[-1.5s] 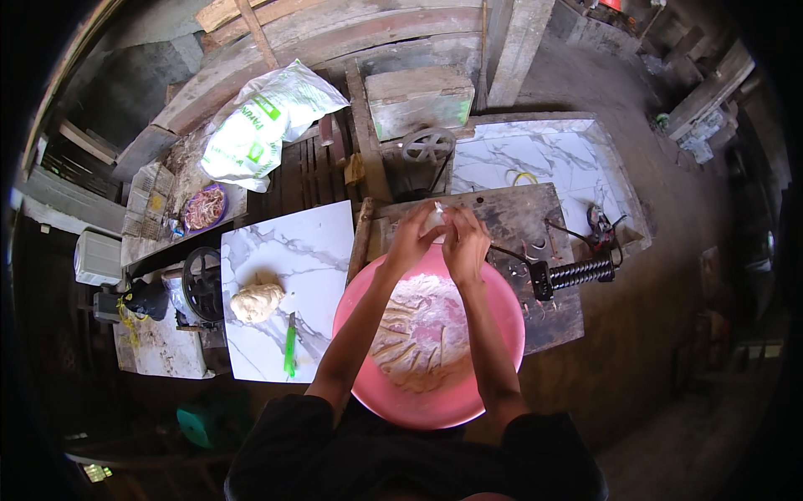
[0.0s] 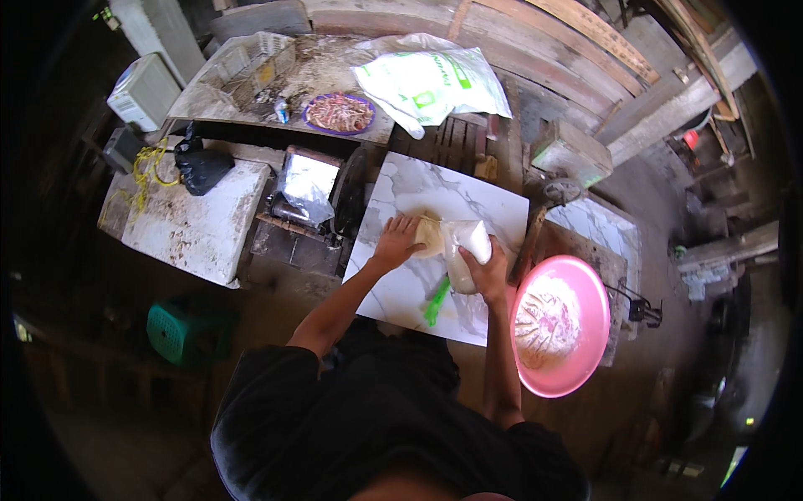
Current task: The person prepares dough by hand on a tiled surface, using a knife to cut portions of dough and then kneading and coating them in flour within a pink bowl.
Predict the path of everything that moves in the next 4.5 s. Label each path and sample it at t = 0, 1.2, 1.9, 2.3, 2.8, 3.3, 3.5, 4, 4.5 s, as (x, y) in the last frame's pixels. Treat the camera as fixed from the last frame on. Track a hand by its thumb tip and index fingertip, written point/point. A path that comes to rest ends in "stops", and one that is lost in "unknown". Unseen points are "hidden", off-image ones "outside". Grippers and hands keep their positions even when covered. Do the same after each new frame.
clear plastic bag of flour: (464, 253) (473, 252) (475, 267) (474, 252) (471, 250) (465, 259) (473, 261) (472, 251) (460, 256)
left hand: (424, 250)/(416, 220) (414, 246)/(414, 228) (426, 260)/(427, 235) (427, 259)/(426, 218) (420, 250)/(422, 248) (418, 255)/(423, 238) (417, 256)/(424, 237) (417, 259)/(416, 230) (412, 249)/(416, 232)
right hand: (463, 252)/(476, 240) (471, 252)/(482, 240) (472, 265)/(485, 255) (474, 250)/(486, 242) (468, 249)/(479, 239) (463, 258)/(471, 244) (469, 257)/(481, 246) (469, 240)/(477, 230) (459, 251)/(466, 240)

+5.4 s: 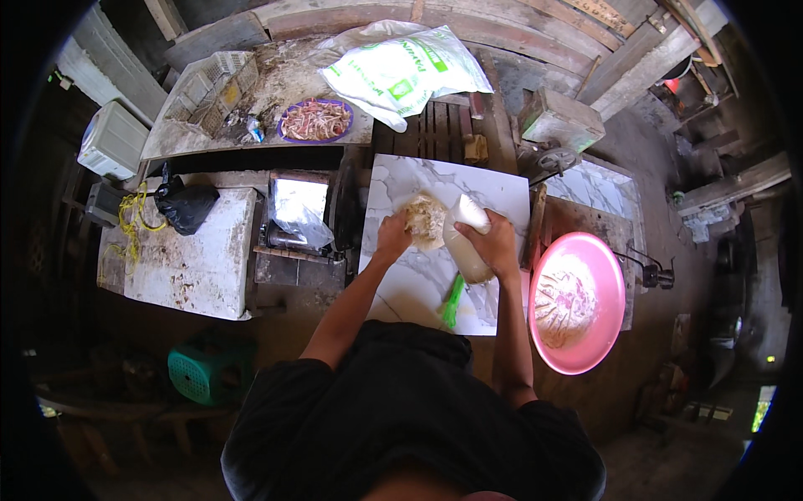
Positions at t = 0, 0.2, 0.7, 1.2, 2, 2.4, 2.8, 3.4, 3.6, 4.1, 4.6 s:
clear plastic bag of flour: (467, 238) (464, 232) (466, 237) (460, 242) (470, 243) (472, 236) (480, 236) (484, 230) (478, 245) (470, 242) (478, 241)
left hand: (408, 234)/(405, 217) (403, 226)/(404, 211) (415, 234)/(406, 211) (406, 226)/(403, 213) (408, 226)/(401, 221) (421, 223)/(406, 208) (418, 228)/(411, 212) (427, 243)/(432, 232) (425, 267)/(430, 245) (417, 232)/(413, 213) (426, 255)/(428, 227)
right hand: (464, 231)/(472, 223) (463, 225)/(469, 214) (464, 229)/(470, 219) (456, 235)/(460, 224) (468, 232)/(474, 226) (472, 231)/(474, 222) (478, 233)/(484, 226) (483, 229)/(487, 222) (476, 238)/(479, 229) (468, 231)/(467, 222) (476, 236)/(478, 226)

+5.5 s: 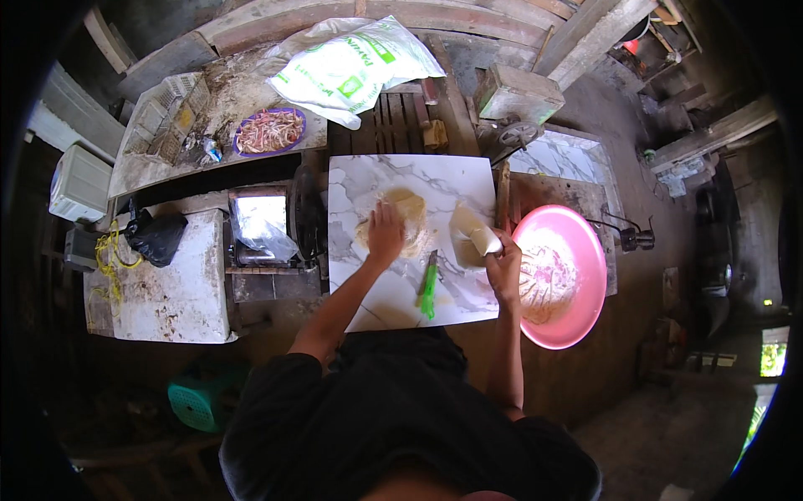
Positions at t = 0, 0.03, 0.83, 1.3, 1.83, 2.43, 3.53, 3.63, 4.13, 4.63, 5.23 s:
clear plastic bag of flour: (473, 234) (475, 234) (456, 240) (459, 242) (438, 249) (441, 235) (454, 239) (455, 240) (454, 248) (452, 246) (452, 230)
left hand: (402, 229)/(391, 207) (407, 235)/(397, 212) (395, 244)/(388, 220) (395, 265)/(395, 240) (382, 237)/(372, 222) (396, 230)/(382, 206) (390, 225)/(381, 218) (395, 232)/(383, 218) (399, 240)/(391, 224) (401, 239)/(391, 221) (398, 233)/(390, 214)
right hand: (486, 255)/(483, 237) (487, 255)/(486, 237) (462, 258)/(471, 248) (466, 260)/(471, 246) (444, 240)/(443, 226) (446, 227)/(445, 213) (459, 230)/(458, 220) (459, 233)/(460, 222) (457, 246)/(458, 235) (457, 245)/(457, 230) (467, 245)/(466, 226)

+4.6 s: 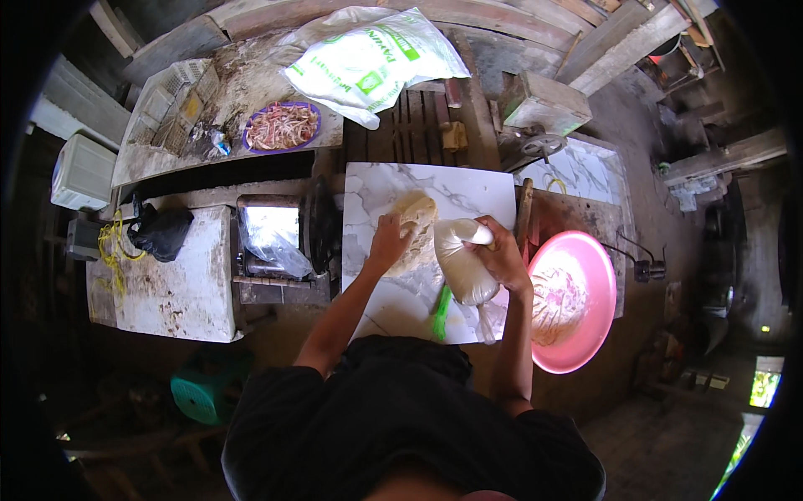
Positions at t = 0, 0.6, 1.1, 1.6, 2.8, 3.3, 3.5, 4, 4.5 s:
clear plastic bag of flour: (464, 259) (465, 241) (484, 244) (519, 233) (536, 210) (519, 223) (532, 220) (571, 218) (571, 218)
lump of pale dough: (410, 233) (410, 226) (403, 222) (403, 236) (403, 236) (403, 236) (403, 236) (403, 236) (400, 213)
left hand: (409, 236)/(400, 217) (406, 229)/(400, 210) (413, 241)/(401, 212) (466, 253)/(455, 205) (442, 230)/(447, 207) (449, 241)/(457, 225) (459, 236)/(462, 220) (397, 238)/(395, 226) (384, 234)/(372, 216)
right hand: (466, 248)/(467, 234) (477, 249)/(476, 230) (486, 261)/(493, 241) (480, 240)/(494, 231) (495, 217)/(491, 214) (498, 232)/(497, 229) (497, 232)/(499, 226) (430, 243)/(432, 227) (396, 216)/(418, 197)

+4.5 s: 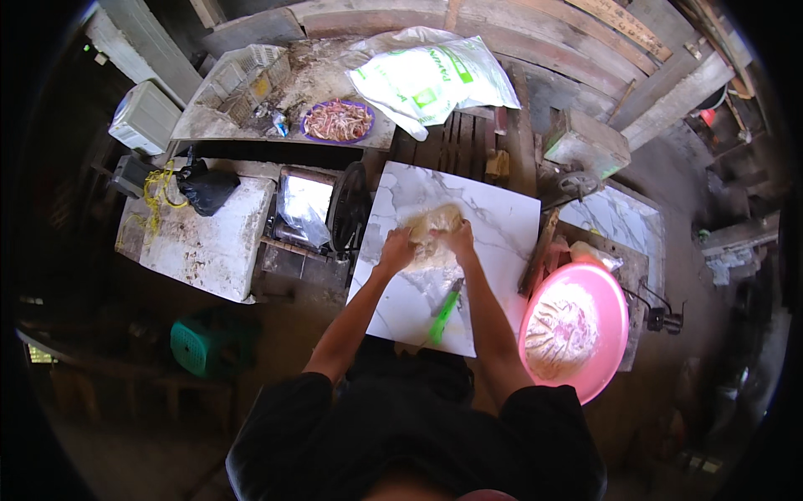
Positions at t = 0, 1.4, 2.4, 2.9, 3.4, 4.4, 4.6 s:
lump of pale dough: (432, 230) (427, 241) (427, 250) (430, 247) (432, 239) (436, 240) (425, 237)
left hand: (416, 253)/(409, 233) (421, 247)/(419, 237) (417, 251)/(415, 256) (406, 223)/(413, 237) (429, 241)/(432, 229) (417, 236)/(415, 249) (396, 214)/(399, 221)
right hand: (432, 238)/(457, 225) (441, 240)/(447, 248) (430, 259)/(436, 256) (457, 235)/(458, 245) (431, 242)/(442, 237) (451, 239)/(458, 242) (452, 222)/(456, 227)

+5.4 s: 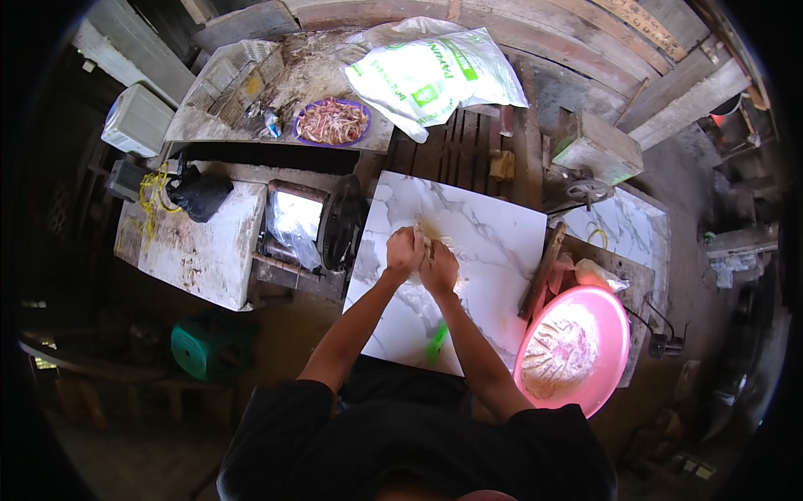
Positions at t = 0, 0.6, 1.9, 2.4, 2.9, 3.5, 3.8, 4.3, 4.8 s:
lump of pale dough: (425, 250) (427, 248) (430, 230) (422, 249) (426, 248) (431, 232) (433, 254) (442, 232) (447, 240)
left hand: (418, 232)/(417, 244) (408, 205)/(428, 219) (414, 215)/(417, 215) (416, 244)/(412, 241) (415, 233)/(411, 241) (422, 230)/(425, 224) (421, 242)/(422, 249) (432, 212)/(433, 224) (441, 236)/(433, 239)
right hand: (422, 256)/(428, 250) (450, 245)/(448, 244) (429, 235)/(439, 226) (424, 251)/(432, 241) (428, 245)/(438, 248) (430, 238)/(439, 227) (431, 253)/(437, 252) (448, 237)/(455, 243) (444, 248)/(445, 238)

